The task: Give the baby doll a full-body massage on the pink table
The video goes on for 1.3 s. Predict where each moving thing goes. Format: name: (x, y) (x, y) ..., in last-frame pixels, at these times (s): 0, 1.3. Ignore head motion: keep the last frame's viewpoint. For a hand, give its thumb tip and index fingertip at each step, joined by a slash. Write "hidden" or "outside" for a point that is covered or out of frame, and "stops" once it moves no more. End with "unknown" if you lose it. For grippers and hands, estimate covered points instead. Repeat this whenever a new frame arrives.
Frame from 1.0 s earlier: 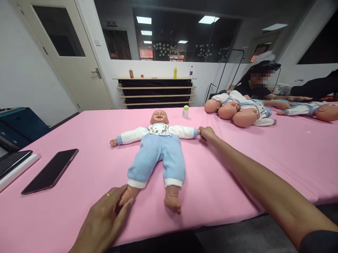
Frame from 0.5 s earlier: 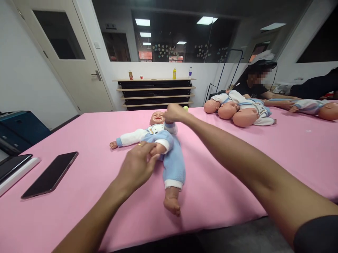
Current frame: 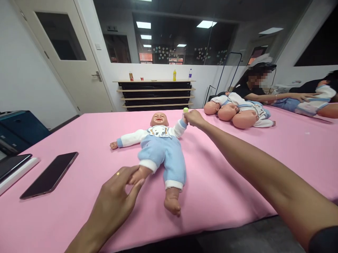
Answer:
right hand: (185, 116)/(187, 121) (177, 116)/(181, 120)

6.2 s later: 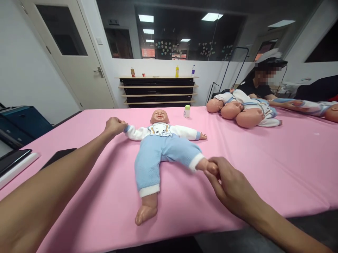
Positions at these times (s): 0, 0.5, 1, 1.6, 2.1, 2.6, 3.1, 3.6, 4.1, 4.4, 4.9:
right hand: (208, 170)/(208, 165) (201, 152)/(201, 144) (176, 149)/(176, 145) (209, 162)/(208, 155) (178, 146)/(177, 146) (202, 181)/(203, 178) (181, 143)/(180, 144) (206, 175)/(203, 169) (198, 177)/(200, 168) (185, 139)/(185, 139) (171, 170)/(175, 146)

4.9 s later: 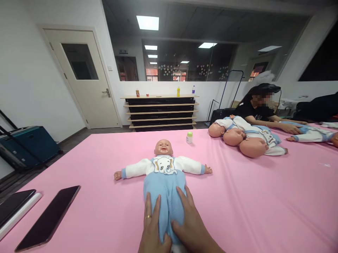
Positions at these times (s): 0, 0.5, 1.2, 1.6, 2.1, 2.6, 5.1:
left hand: (161, 233)/(159, 197) (157, 238)/(158, 198) (156, 171)/(150, 158) (160, 137)/(157, 134) (158, 143)/(159, 142) stops
right hand: (178, 222)/(180, 187) (180, 226)/(179, 188) (182, 176)/(187, 166) (172, 142)/(174, 141) (166, 141)/(165, 142) stops

